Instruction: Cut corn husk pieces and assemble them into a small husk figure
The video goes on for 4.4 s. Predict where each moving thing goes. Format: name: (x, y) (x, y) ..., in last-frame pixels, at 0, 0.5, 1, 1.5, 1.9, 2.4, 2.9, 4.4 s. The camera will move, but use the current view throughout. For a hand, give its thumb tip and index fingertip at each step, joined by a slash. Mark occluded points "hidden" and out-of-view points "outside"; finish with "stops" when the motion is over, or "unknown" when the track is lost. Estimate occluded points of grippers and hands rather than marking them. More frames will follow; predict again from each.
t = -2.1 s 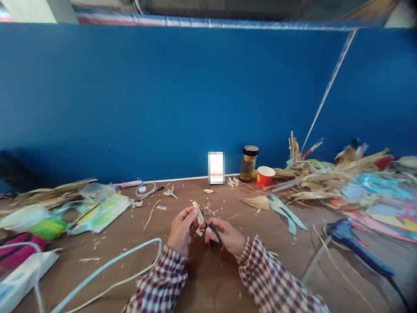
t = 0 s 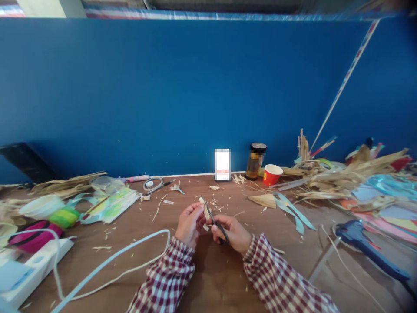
black-handled scissors: (216, 225) (216, 225) (215, 225) (215, 225) (221, 213) (226, 211) (225, 212) (235, 207)
small trimmed corn husk piece: (205, 209) (204, 208) (204, 208) (205, 208) (206, 209) (212, 210) (214, 208) (198, 210)
left hand: (205, 205)/(203, 205) (205, 205)/(203, 205) (206, 205)/(204, 205) (205, 205)/(204, 205) (207, 205)/(204, 206) (212, 208)/(210, 210) (217, 212)/(219, 208) (199, 202)/(199, 205)
right hand: (212, 227)/(207, 224) (212, 228)/(207, 225) (212, 228)/(207, 224) (211, 229)/(207, 225) (215, 221)/(214, 211) (217, 220)/(220, 208) (221, 216)/(219, 209) (243, 216)/(242, 210)

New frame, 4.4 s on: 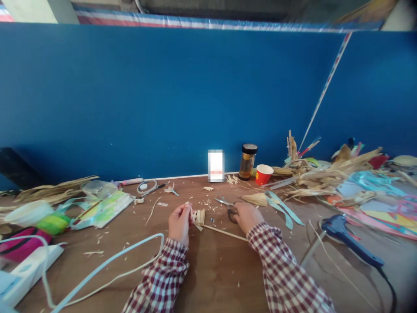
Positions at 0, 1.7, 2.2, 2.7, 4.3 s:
left hand: (193, 203)/(192, 206) (200, 208)/(197, 207) (202, 209)/(199, 208) (203, 207)/(202, 212) (185, 202)/(186, 203)

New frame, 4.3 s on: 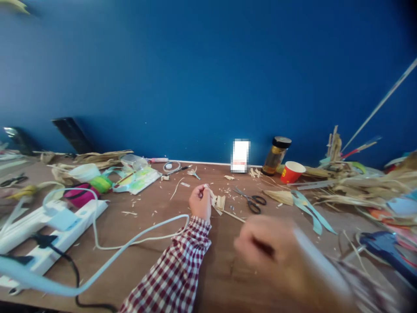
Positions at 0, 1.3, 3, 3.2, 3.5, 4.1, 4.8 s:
long thin wooden stick: (240, 220) (240, 220) (240, 220) (240, 220) (240, 220) (240, 220) (260, 215)
left hand: (208, 185)/(208, 186) (211, 191)/(212, 190) (218, 193)/(220, 192) (217, 193)/(219, 191) (218, 194)/(221, 192) (210, 186)/(211, 184) (216, 190)/(215, 186)

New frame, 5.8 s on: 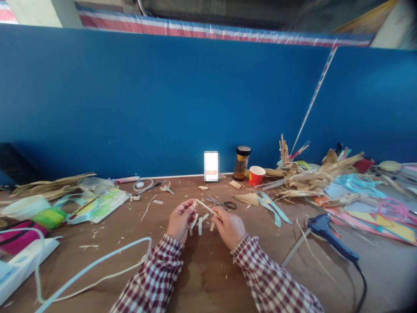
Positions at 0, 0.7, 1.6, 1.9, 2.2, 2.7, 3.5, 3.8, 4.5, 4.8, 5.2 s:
long thin wooden stick: (225, 222) (228, 219) (227, 221) (229, 223) (233, 229) (236, 230) (234, 231) (240, 228) (232, 228) (236, 230) (253, 220)
small trimmed corn husk piece: (195, 205) (209, 217) (205, 211) (207, 211) (210, 216) (211, 217) (212, 218) (213, 217) (212, 216) (213, 218) (215, 215)
left hand: (197, 206)/(195, 201) (212, 216)/(212, 214) (209, 214)/(208, 214) (210, 214)/(210, 218) (214, 218)/(214, 223) stops
right hand: (215, 217)/(211, 211) (218, 214)/(218, 211) (216, 216)/(211, 214) (217, 215)/(213, 214) (215, 219)/(211, 208) (217, 217)/(209, 213) (218, 218)/(215, 218) (220, 214)/(217, 216) (216, 217)/(214, 204) (216, 216)/(210, 216) (232, 203)/(229, 203)

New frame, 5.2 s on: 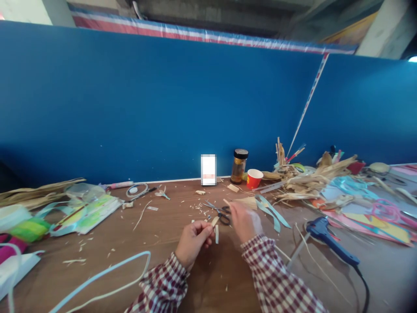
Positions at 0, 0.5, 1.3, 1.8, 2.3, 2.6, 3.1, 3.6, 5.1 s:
long thin wooden stick: (253, 226) (238, 233) (233, 233) (234, 234) (232, 232) stops
small trimmed corn husk piece: (214, 223) (209, 223) (205, 219) (208, 221) stops
left hand: (214, 226)/(214, 230) (212, 225)/(209, 230) (207, 222)/(204, 219) (211, 225)/(209, 217) (211, 225)/(211, 228) (211, 224)/(211, 228) (212, 225)/(211, 228) (212, 225)/(211, 231) (213, 226)/(213, 231)
right hand: (230, 208)/(227, 209) (216, 220)/(210, 217) (214, 224)/(209, 213) (214, 223)/(210, 215) (214, 224)/(210, 215) (214, 223)/(211, 217) (214, 224)/(211, 222) (214, 224)/(209, 217) (212, 223)/(209, 221)

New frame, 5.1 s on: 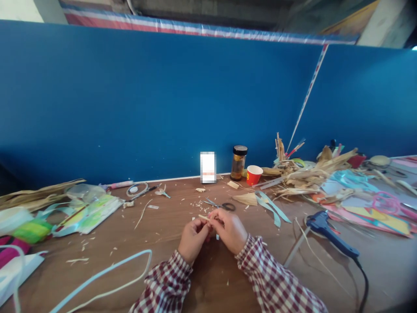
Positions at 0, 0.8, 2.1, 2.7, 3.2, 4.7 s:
long thin wooden stick: (231, 230) (238, 222) (242, 223) stops
left hand: (213, 223)/(214, 228) (208, 218)/(208, 223) (177, 213)/(178, 211) (178, 214)/(178, 212) (174, 214)/(177, 212) (187, 217)/(186, 208)
right hand: (212, 220)/(209, 218) (224, 207)/(222, 201) (225, 211)/(222, 196) (224, 211)/(220, 200) stops

